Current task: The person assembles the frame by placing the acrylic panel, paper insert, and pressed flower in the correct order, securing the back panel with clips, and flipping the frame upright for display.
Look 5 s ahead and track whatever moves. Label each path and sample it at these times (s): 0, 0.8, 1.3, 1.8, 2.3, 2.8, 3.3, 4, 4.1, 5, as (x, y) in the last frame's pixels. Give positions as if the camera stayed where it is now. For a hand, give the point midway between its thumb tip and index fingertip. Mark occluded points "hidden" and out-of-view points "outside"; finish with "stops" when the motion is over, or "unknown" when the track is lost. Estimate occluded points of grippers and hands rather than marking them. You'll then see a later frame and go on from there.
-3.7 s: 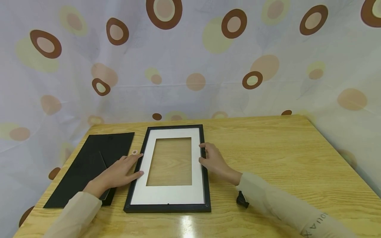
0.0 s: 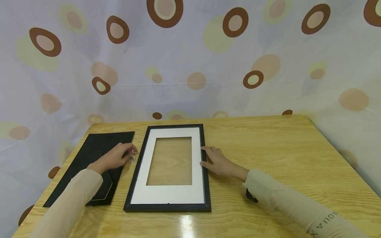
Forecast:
small white pressed flower with dark center: (132, 159) (140, 149) (155, 151) (161, 150) stops
left hand: (142, 153) (149, 143) (164, 145) (170, 144) (171, 143) (163, 142) (147, 144) (144, 147) stops

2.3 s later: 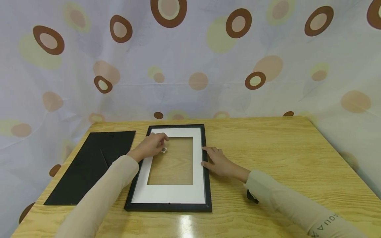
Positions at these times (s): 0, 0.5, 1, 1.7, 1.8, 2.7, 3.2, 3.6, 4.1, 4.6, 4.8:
left hand: (172, 142) (164, 141) (148, 143) (145, 146) (145, 146) (146, 146) (144, 146) stops

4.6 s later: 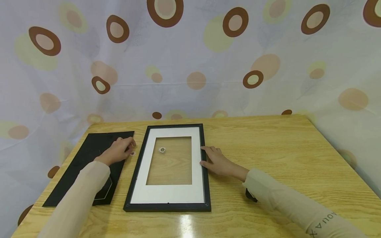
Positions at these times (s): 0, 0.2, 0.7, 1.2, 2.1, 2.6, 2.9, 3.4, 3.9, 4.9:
small pink pressed flower: (132, 153) (132, 153) (132, 153) (132, 154) (133, 151) (141, 146) (150, 148) (168, 150) (174, 149) (174, 150)
left hand: (141, 147) (140, 148) (140, 150) (139, 151) (138, 148) (146, 145) (156, 146) (172, 147) (179, 145) (156, 140)

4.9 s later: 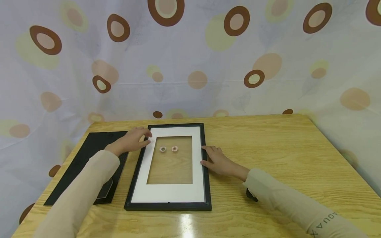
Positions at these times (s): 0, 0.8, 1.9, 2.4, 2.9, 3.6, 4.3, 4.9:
left hand: (157, 139) (121, 147) (101, 153) (100, 154) (99, 155) (98, 154) (94, 152) (92, 149)

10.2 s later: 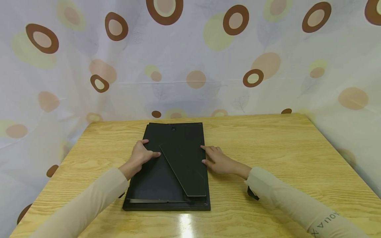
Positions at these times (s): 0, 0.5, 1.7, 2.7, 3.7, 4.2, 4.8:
left hand: (159, 146) (160, 146) (160, 147) (161, 146) (175, 133) stops

